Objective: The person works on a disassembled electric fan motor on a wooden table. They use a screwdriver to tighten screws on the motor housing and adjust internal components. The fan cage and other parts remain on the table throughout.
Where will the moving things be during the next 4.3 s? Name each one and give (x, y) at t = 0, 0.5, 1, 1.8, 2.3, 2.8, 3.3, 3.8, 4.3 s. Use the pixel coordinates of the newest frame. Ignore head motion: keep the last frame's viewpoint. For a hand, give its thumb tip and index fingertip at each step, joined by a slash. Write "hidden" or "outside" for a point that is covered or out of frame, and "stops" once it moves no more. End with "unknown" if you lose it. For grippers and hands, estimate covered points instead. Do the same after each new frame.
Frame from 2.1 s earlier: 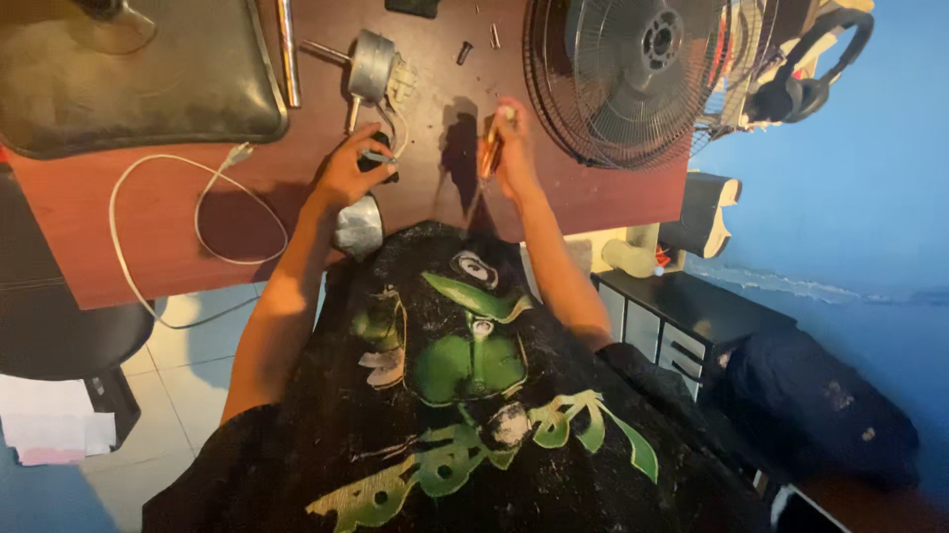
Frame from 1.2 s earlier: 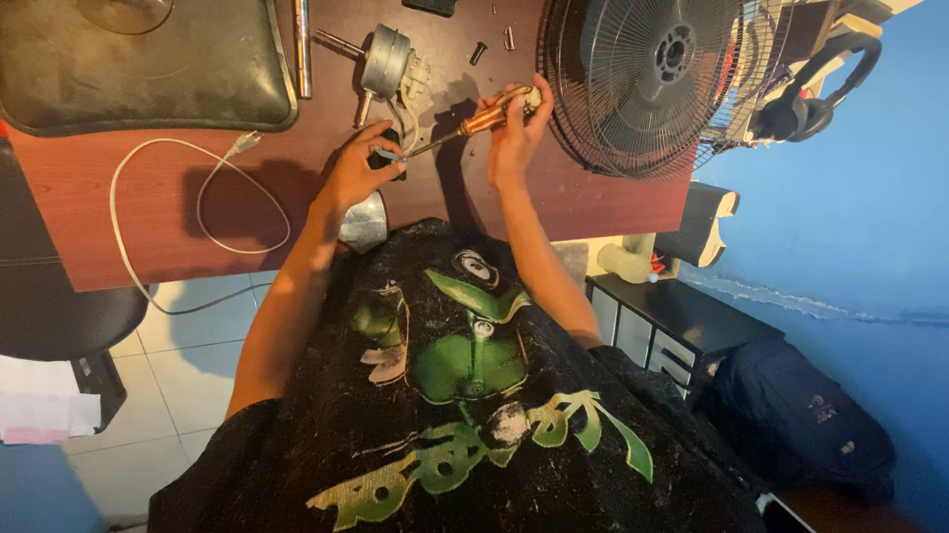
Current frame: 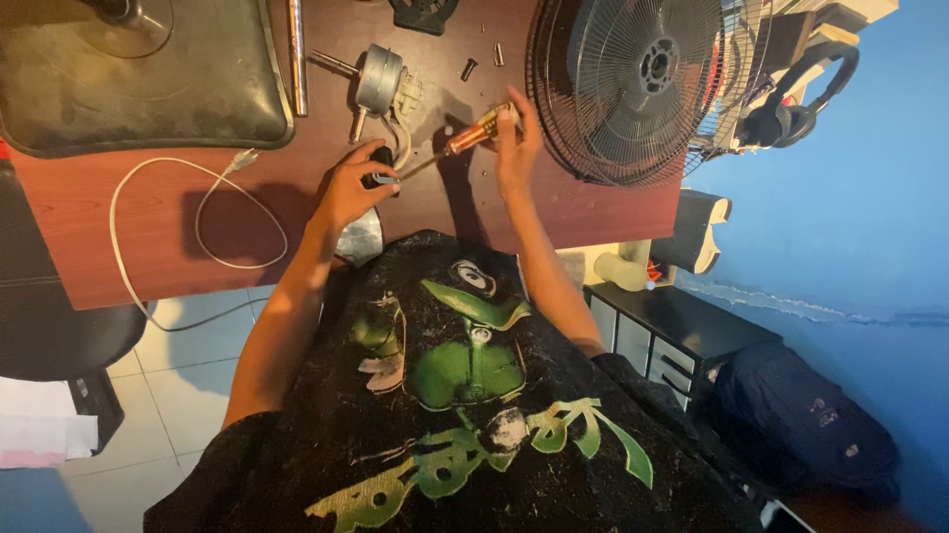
orange-handled screwdriver: (457, 145) (458, 149) (460, 152) (461, 159) (463, 164) (446, 210) (473, 193) (455, 201) (449, 201)
small black wired capacitor: (380, 167) (376, 169) (377, 170) (379, 172) (381, 176) (377, 173) (380, 179) (378, 187) (380, 193)
left hand: (393, 190)/(393, 178) (392, 189)/(390, 177) (393, 192)/(393, 180) (394, 193)/(393, 179) (396, 197)/(390, 184) (382, 194)/(376, 180) (388, 195)/(371, 160) (394, 199)/(374, 167) (393, 203)/(375, 172)
right hand: (503, 114)/(508, 90) (517, 123)/(516, 97) (508, 118)/(507, 107) (517, 134)/(518, 111) (511, 140)/(510, 125) (460, 217)/(444, 199) (489, 211)/(480, 187) (471, 219)/(460, 195) (468, 217)/(451, 191)

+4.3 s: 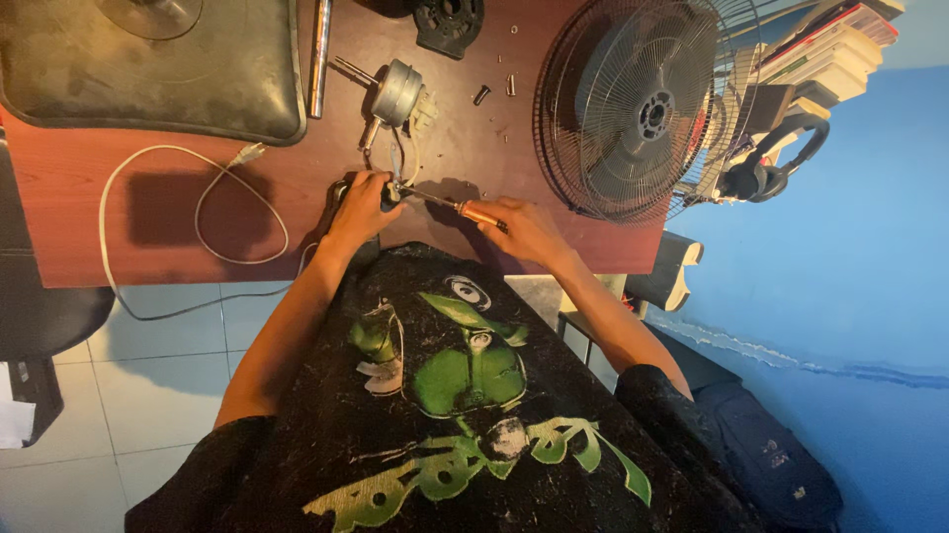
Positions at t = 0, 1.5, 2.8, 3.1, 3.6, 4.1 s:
left hand: (402, 207)/(387, 175) (406, 214)/(405, 185) stops
right hand: (482, 228)/(468, 202) (473, 235)/(470, 198) (478, 236)/(470, 223) (481, 238)/(479, 213) (475, 233)/(470, 213) (482, 245)/(465, 213)

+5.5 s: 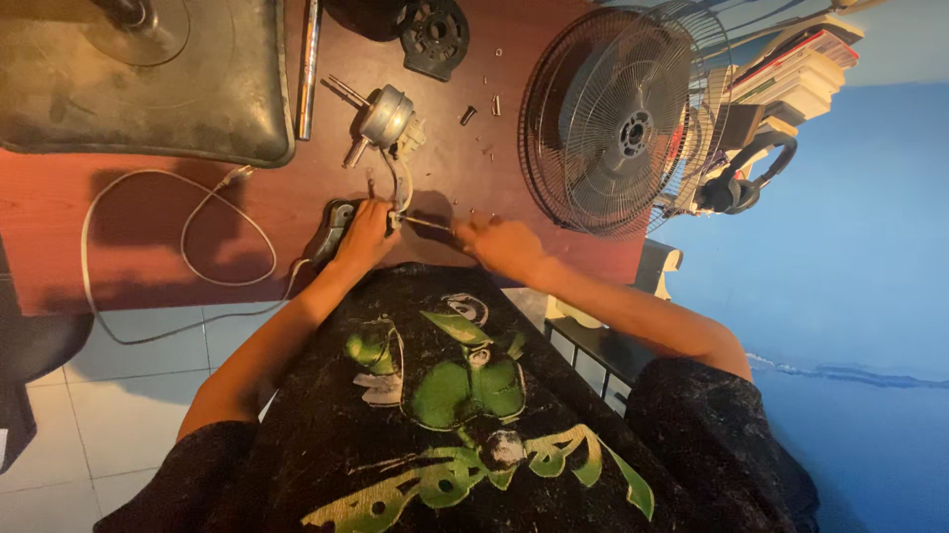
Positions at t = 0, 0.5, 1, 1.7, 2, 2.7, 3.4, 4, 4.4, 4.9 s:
orange-handled screwdriver: (455, 231) (458, 238) (460, 230) (477, 228) (494, 232) (549, 299) (614, 390) (614, 390) (614, 390) (494, 296)
left hand: (396, 231)/(389, 207) (398, 233)/(394, 208) (399, 235)/(395, 209) (400, 236)/(398, 209) (399, 232)/(396, 207) (412, 227)/(401, 198) (409, 230)/(407, 197) (401, 225)/(388, 206) (408, 229)/(395, 202) (411, 233)/(398, 202)
right hand: (468, 250)/(460, 225) (466, 262)/(456, 232) (462, 245)/(448, 218) (463, 238)/(447, 229) (465, 239)/(449, 228) (486, 263)/(482, 246) (415, 183)/(413, 179) (401, 209)/(404, 203) (441, 207)/(439, 195) (457, 257)/(462, 241)

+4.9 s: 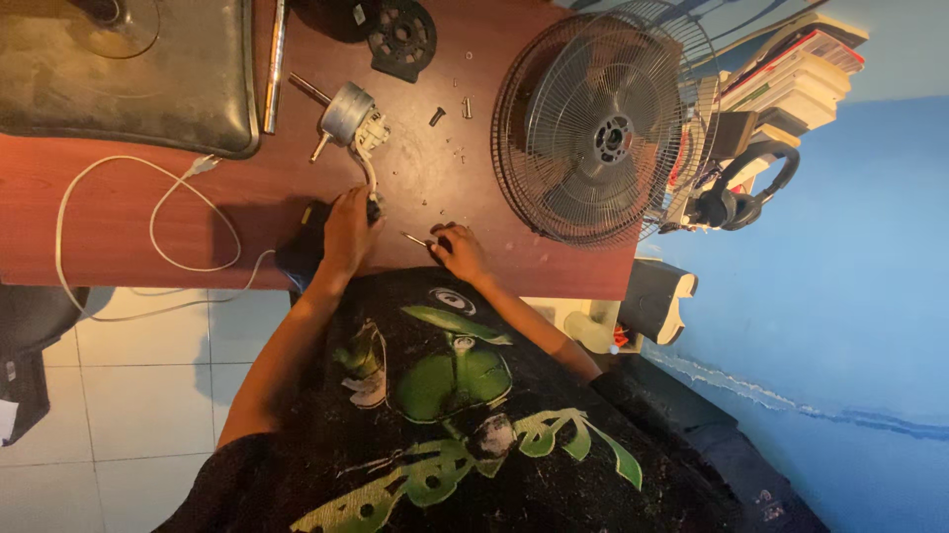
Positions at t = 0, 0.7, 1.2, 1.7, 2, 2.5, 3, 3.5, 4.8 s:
silver fan motor: (350, 116) (350, 116) (352, 106) (354, 112) (359, 118) (368, 120) (370, 121) (373, 129) (367, 168)
small black wired capacitor: (372, 210) (339, 183) (334, 182) (329, 180) (326, 180) (347, 171) (351, 176) (355, 171) (388, 201)
glossy black fan switch housing: (301, 249) (301, 249) (273, 235) (268, 250) (271, 256) (286, 249) (288, 248) (283, 254) hidden
left hand: (383, 220)/(369, 188) (339, 193)/(328, 181) (329, 161)/(320, 149) (328, 177)/(313, 155) (332, 181)/(311, 157) (349, 187)/(339, 156) (345, 186)/(345, 159) (357, 188)/(343, 158) (377, 202)/(350, 194)
right hand: (433, 249)/(438, 233) (386, 191)/(381, 186) (375, 133)/(381, 113) (373, 125)/(377, 128) (387, 121)/(387, 132) (397, 112)/(393, 128) (398, 113)/(394, 123) (401, 121)/(394, 136) (391, 148)/(394, 183)

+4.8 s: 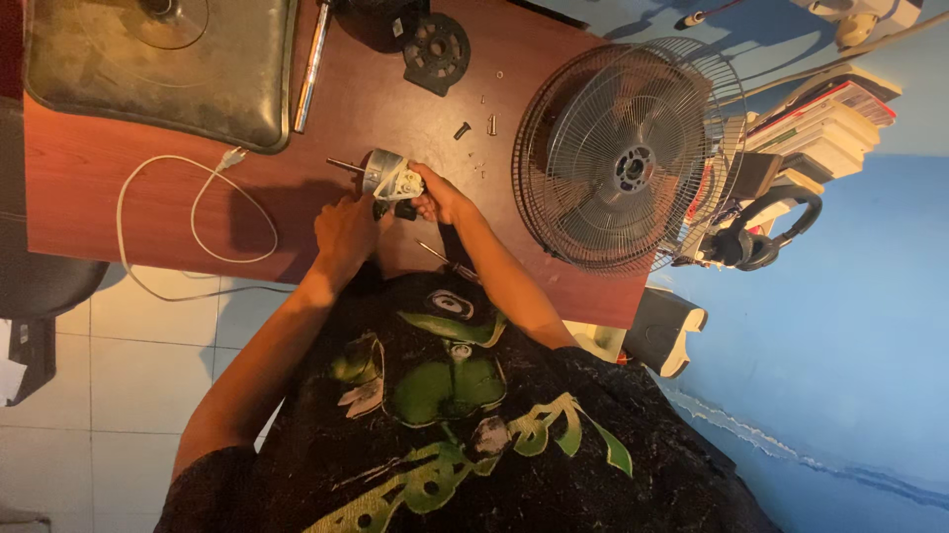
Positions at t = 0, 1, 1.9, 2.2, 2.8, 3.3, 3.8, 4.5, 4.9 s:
orange-handled screwdriver: (454, 265) (454, 265) (454, 265) (454, 265) (454, 265) (454, 265) (460, 271) (463, 182) (451, 176)
left hand: (394, 209)/(369, 200) (410, 217)/(383, 215) (398, 213)/(372, 206) stops
right hand: (412, 159)/(412, 193) (464, 228)/(465, 219) (444, 193)/(444, 192) (428, 194)/(424, 194) (422, 194)/(426, 195) (444, 203)/(442, 205) (483, 296)/(489, 273) (486, 182)/(509, 149) (467, 180)/(481, 146)

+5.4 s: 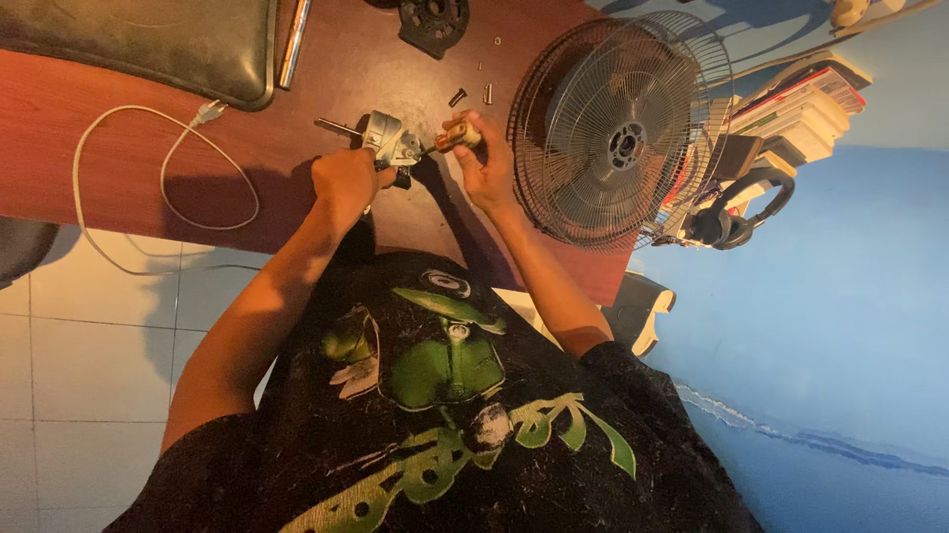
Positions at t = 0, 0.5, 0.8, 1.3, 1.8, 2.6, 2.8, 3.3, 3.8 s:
right hand: (457, 148)/(468, 116) (467, 153)/(480, 121) (480, 150)/(497, 117) (472, 146)/(489, 113) (474, 142)/(490, 109) (473, 145)/(489, 110) (471, 147)/(484, 113) (460, 152)/(469, 117) (450, 157)/(456, 124)

